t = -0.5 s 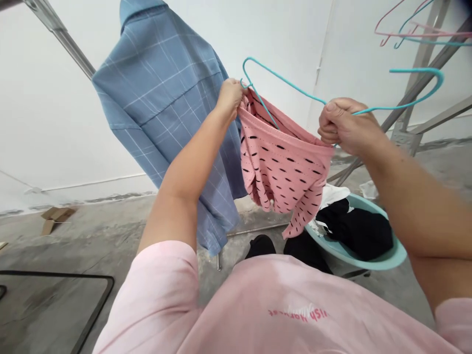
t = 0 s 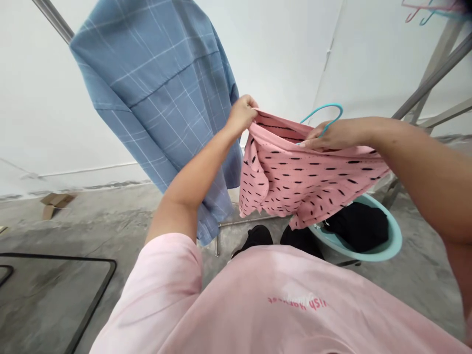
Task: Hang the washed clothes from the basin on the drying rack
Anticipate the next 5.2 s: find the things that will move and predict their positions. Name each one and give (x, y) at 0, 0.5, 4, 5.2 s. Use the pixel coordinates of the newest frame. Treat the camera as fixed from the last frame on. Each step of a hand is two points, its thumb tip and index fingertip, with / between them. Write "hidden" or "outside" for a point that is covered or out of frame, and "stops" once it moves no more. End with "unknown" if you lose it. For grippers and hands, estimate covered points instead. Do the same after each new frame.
pink sweater with black dashes: (302, 175) (304, 180) (255, 138) (251, 144)
teal clothes hanger: (313, 123) (321, 110) outside outside
left hand: (259, 114)/(258, 111) (264, 140)/(259, 143) unknown
right hand: (303, 150)/(315, 141) (299, 121)/(318, 113) outside/(238, 5) (279, 190)/(277, 188)

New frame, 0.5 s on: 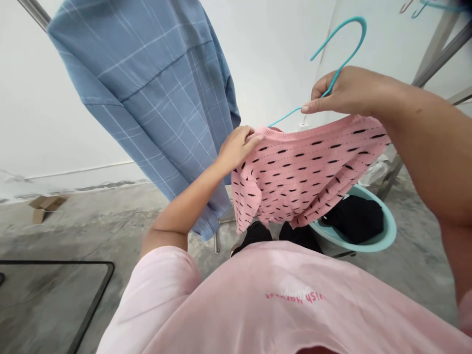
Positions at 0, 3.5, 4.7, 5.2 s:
pink sweater with black dashes: (302, 175) (253, 134) (249, 140) (236, 138)
teal clothes hanger: (321, 103) outside outside outside
right hand: (299, 115)/(318, 106) outside (280, 186)/(278, 184) (412, 93)/(411, 91)

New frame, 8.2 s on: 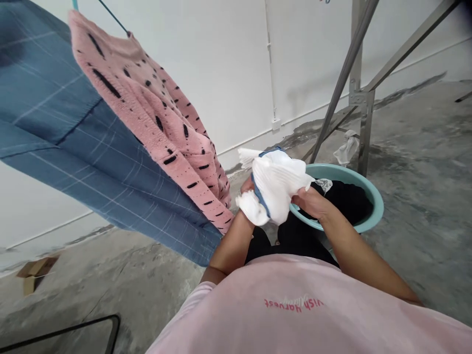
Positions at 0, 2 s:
white top with blue trim: (274, 182) (278, 211)
right hand: (295, 189)/(281, 178) (289, 194)/(290, 184)

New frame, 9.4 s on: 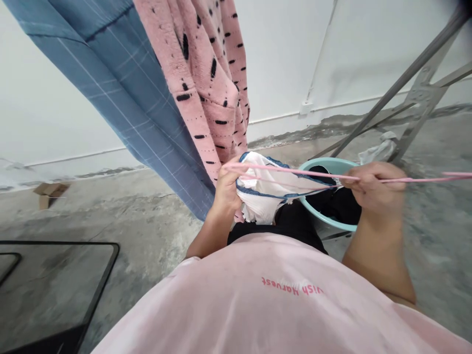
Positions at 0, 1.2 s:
white top with blue trim: (269, 189) (299, 202)
pink clothes hanger: (354, 178) (337, 186)
left hand: (251, 164)/(248, 162) (283, 187)/(287, 168)
right hand: (354, 178)/(350, 185) (311, 183)/(317, 193)

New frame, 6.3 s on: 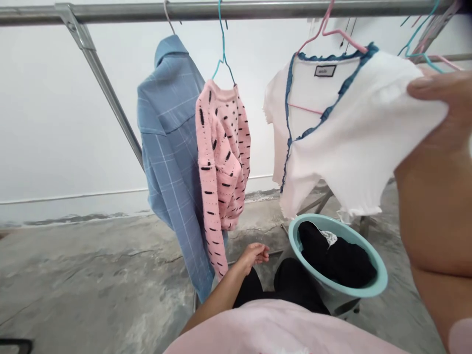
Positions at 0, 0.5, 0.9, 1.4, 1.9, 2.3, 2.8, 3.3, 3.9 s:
white top with blue trim: (347, 133) (315, 133) (293, 133) (291, 138) stops
pink clothes hanger: (324, 39) (298, 50) (280, 57) (279, 58) (279, 58) (279, 58) hidden hidden hidden
teal clothes hanger: (420, 47) (420, 47) (420, 47) (420, 47) (420, 47) (428, 70) (382, 164) (402, 285) (369, 274)
left hand: (267, 244)/(268, 250) (266, 245)/(266, 252) (266, 246)/(267, 251) (269, 249)/(269, 253) (270, 248)/(270, 254) (270, 248)/(270, 253) (272, 251)/(271, 256) stops

